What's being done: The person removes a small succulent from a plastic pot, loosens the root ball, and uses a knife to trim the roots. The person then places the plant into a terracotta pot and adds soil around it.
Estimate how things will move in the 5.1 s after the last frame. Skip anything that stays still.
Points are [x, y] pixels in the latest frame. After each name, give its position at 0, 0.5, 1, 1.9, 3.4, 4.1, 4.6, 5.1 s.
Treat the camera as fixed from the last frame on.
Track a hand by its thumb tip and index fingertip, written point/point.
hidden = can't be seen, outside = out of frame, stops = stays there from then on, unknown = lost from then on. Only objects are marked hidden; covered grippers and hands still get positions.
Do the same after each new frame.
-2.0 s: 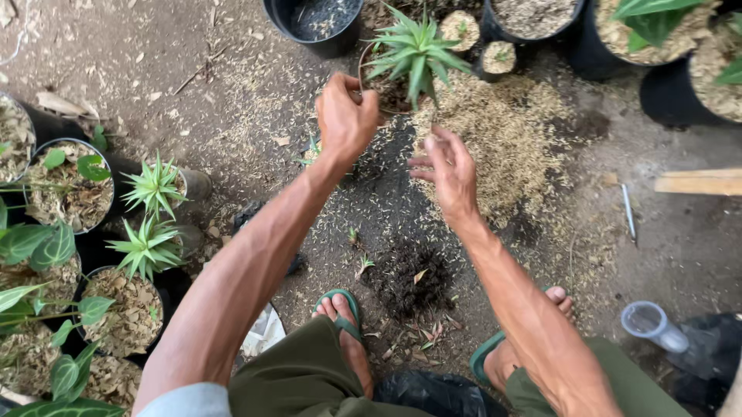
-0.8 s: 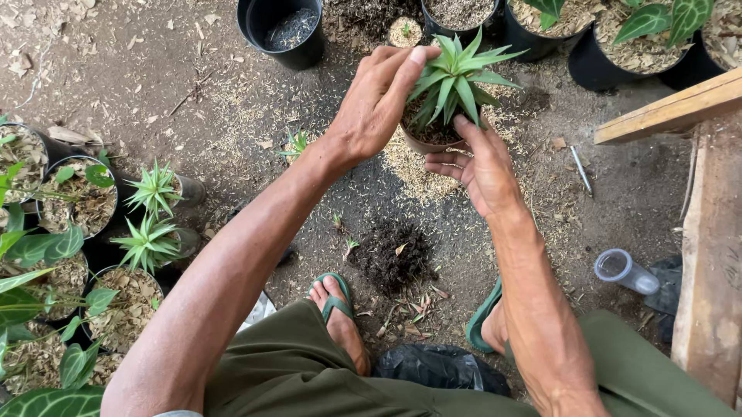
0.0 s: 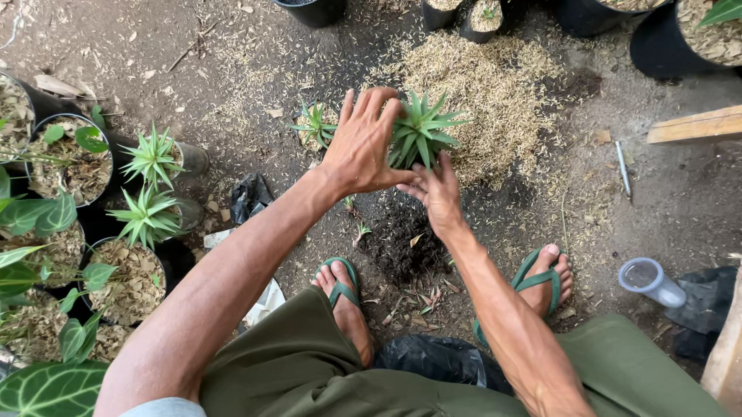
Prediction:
spiky green succulent: [420, 130] [425, 109] [429, 95] [425, 85] [436, 88] [379, 125] [368, 128] [365, 131]
small terracotta-colored pot: [415, 151] [425, 138] [431, 133] [433, 124] [437, 141] [391, 151] [378, 146] [376, 147]
left hand: [416, 175]/[395, 110] [421, 144]/[406, 83] [440, 113]/[408, 82] [422, 108]/[405, 68] [430, 114]/[414, 71] [382, 138]/[361, 115] [369, 146]/[348, 125] [369, 146]/[348, 126]
right hand: [416, 165]/[424, 144] [435, 146]/[440, 123] [445, 138]/[449, 116] [472, 125]/[447, 120] [479, 128]/[449, 128] [413, 132]/[397, 127] [422, 205]/[400, 179] [449, 125]/[463, 93]

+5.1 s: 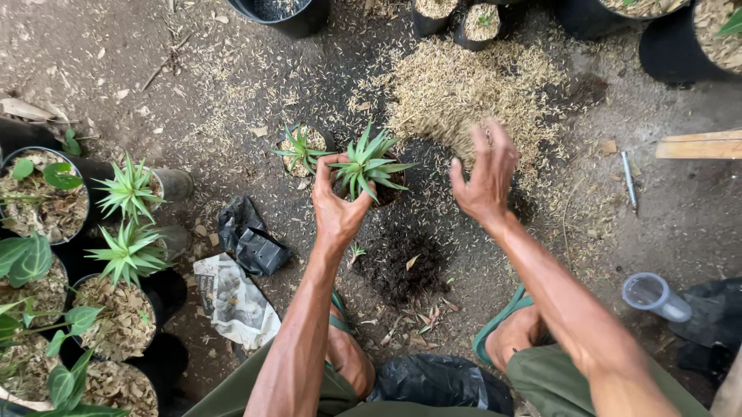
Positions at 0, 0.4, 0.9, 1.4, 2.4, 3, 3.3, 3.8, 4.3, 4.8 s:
spiky green succulent: [366, 168] [371, 166] [395, 187] [399, 213] [362, 219] [364, 223] [373, 221] [386, 225] stops
small terracotta-colored pot: [378, 185] [385, 186] [412, 207] [425, 225] [433, 237] [507, 186] [506, 198] [503, 221] stops
left hand: [371, 184]/[348, 162] [374, 180]/[352, 162] [397, 211]/[375, 191] [401, 247]/[380, 223] [362, 236]/[337, 217] [366, 241]/[345, 221] [373, 242]/[356, 220] [384, 250]/[369, 226] stops
right hand: [455, 154]/[470, 125] [408, 185]/[403, 166] [427, 195]/[421, 178] [446, 221]/[443, 212] [429, 249]/[451, 229] [534, 198]/[533, 194] [479, 207]/[476, 203] [409, 238]/[405, 223] [419, 235]/[414, 225] [418, 237]/[413, 221]

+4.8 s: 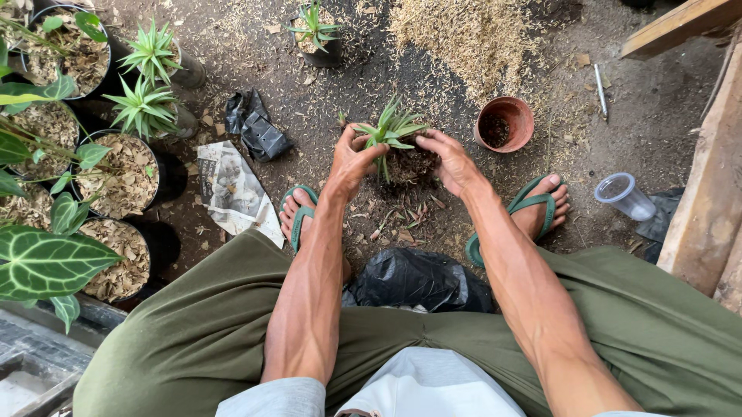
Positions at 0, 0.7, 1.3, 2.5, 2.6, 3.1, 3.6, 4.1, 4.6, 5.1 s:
spiky green succulent: [388, 131] [388, 128] [385, 124] [388, 123] [390, 121] [389, 120] [385, 115] [399, 118] stops
left hand: [384, 149]/[372, 132] [387, 146]/[375, 129] [383, 142]/[368, 127] [392, 136]/[367, 124] [393, 136]/[367, 124] [392, 136]/[369, 123] [388, 130]/[365, 120] [401, 132]/[379, 118] stops

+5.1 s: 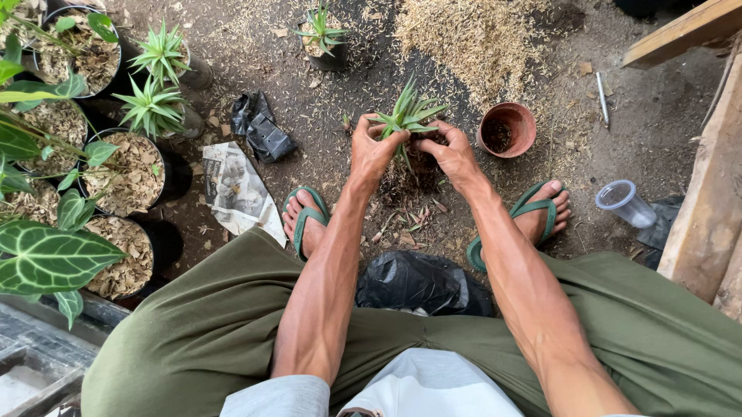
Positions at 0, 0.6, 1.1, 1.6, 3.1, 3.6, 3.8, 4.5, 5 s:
spiky green succulent: [405, 119] [406, 119] [390, 110] [394, 113] [396, 112] [406, 117] [407, 114] [403, 113] [394, 111]
right hand: [417, 146]/[415, 132] [419, 142]/[420, 130] [422, 145]/[423, 135] [433, 146]/[435, 136] [425, 134]/[421, 126] [418, 133]/[418, 126] [425, 128]/[421, 127] [425, 132]/[423, 127] [414, 139]/[415, 129]

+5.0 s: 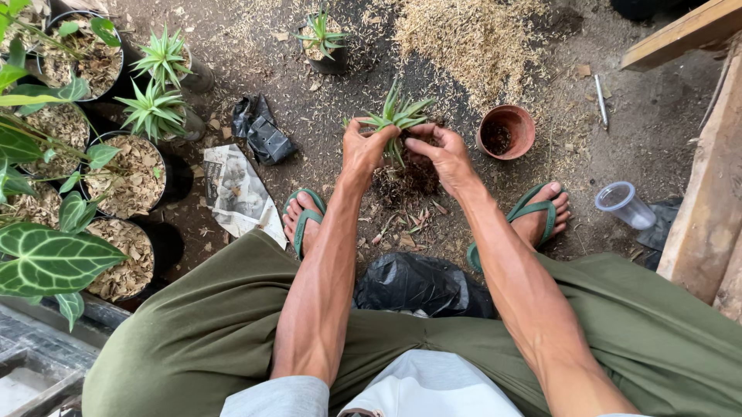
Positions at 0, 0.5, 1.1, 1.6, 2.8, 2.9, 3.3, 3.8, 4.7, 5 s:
spiky green succulent: [393, 117] [382, 111] [377, 108] [376, 107] [381, 93] [379, 88] [383, 96] [360, 78] [392, 83] [390, 84]
left hand: [393, 132]/[375, 124] [383, 124]/[365, 121] [376, 121]/[358, 114] [375, 121]/[359, 117] [382, 110]/[367, 103] [379, 105]/[368, 97] [382, 112]/[371, 105] [358, 95]/[352, 93] [385, 96]/[385, 94] [382, 96]/[384, 97]
right hand: [413, 145]/[414, 134] [425, 137]/[421, 130] [436, 138]/[443, 130] [423, 145]/[419, 133] [413, 166]/[416, 162] [422, 169]/[425, 163] [444, 167]/[449, 141] [450, 139]/[451, 138] [431, 117]/[431, 100] [441, 105]/[439, 96]

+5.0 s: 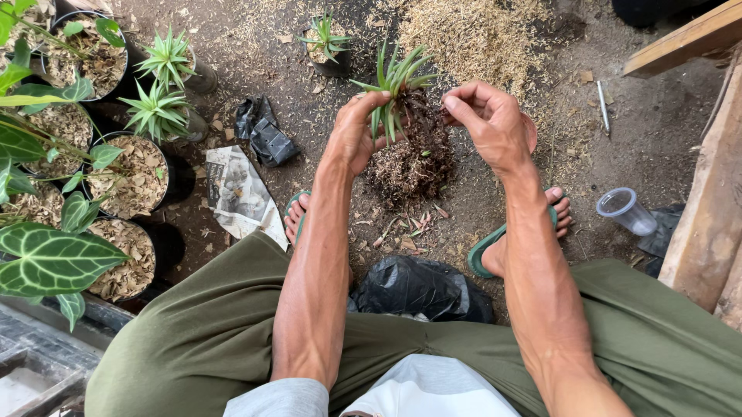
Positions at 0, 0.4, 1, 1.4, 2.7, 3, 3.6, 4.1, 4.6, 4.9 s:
spiky green succulent: [395, 86] [394, 88] [395, 87] [394, 85] [391, 47] [387, 42] [383, 47] [364, 14] [389, 18] [399, 19]
thin metal knife: [603, 108] [603, 108] [603, 108] [603, 108] [594, 97] [608, 48] [496, 90] [514, 61] [535, 25] [491, 39]
left hand: [387, 97]/[389, 98] [388, 99]/[386, 99] [391, 98]/[382, 96] [390, 98]/[384, 96] [381, 58]/[391, 62] [377, 56]/[390, 59] [378, 64]/[382, 71] [365, 38]/[352, 38] [393, 42]/[369, 35] [402, 43]/[379, 37]
right hand: [446, 107]/[445, 99] [440, 124]/[440, 114] [451, 119]/[445, 108] [448, 127]/[446, 110] [589, 109]/[605, 96] [604, 48]/[611, 40] [504, 83]/[481, 113] [438, 140]/[432, 150] [476, 17]/outside [453, 37]/[461, 25]

